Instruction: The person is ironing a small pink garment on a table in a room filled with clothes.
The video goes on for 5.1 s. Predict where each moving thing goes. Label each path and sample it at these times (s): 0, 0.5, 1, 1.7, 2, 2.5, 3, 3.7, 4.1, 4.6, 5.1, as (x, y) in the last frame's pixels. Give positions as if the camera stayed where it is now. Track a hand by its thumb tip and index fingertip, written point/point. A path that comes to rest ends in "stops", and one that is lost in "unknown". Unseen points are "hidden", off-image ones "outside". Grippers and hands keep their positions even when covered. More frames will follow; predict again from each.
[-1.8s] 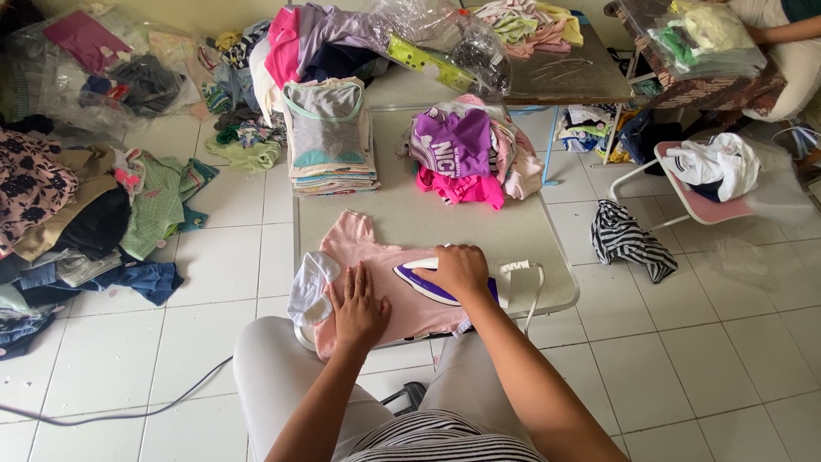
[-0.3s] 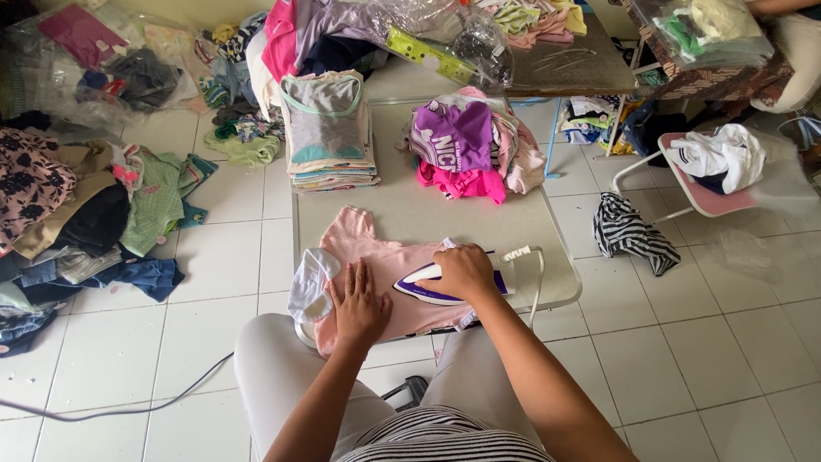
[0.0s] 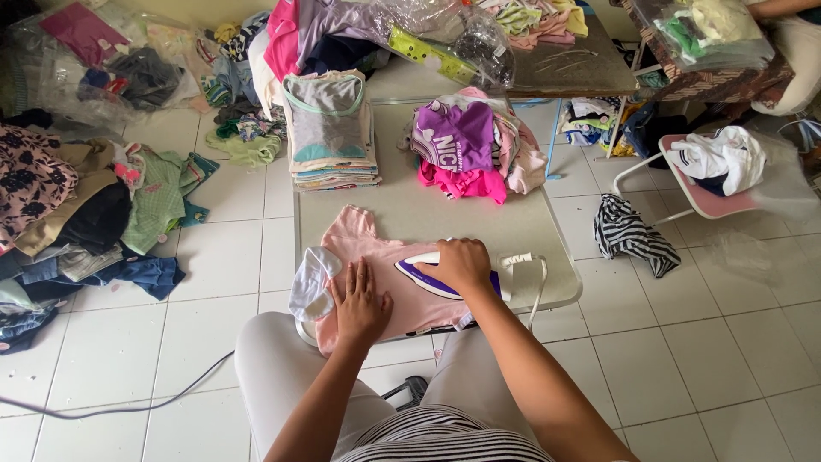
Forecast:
right hand: (419, 264)/(445, 257) (418, 276)/(443, 265) (421, 283)/(442, 271) (420, 283)/(442, 271) (416, 266)/(442, 259) (417, 271)/(443, 264) (417, 277)/(442, 265) (418, 270)/(445, 262) (418, 281)/(441, 272) (418, 271)/(444, 265) (417, 267)/(444, 261)

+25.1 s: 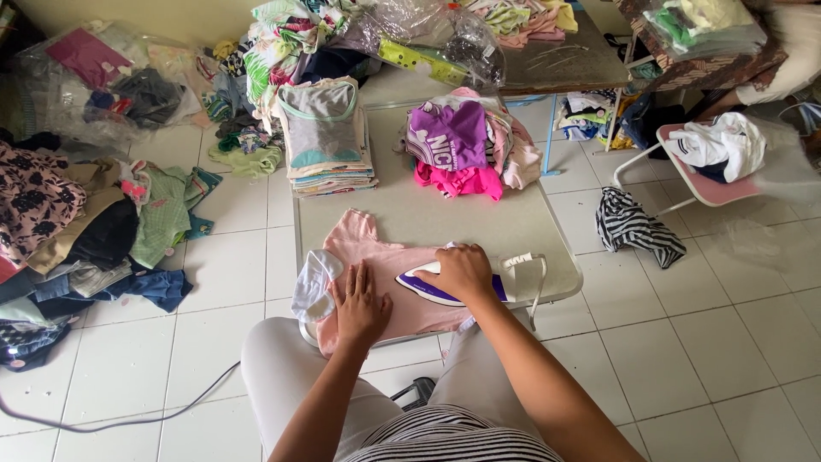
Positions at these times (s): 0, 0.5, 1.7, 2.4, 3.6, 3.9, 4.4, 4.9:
right hand: (418, 272)/(442, 266) (417, 279)/(442, 269) (419, 289)/(444, 276) (422, 288)/(444, 275) (419, 274)/(444, 265) (421, 285)/(444, 272) (419, 280)/(443, 270) (418, 272)/(443, 264)

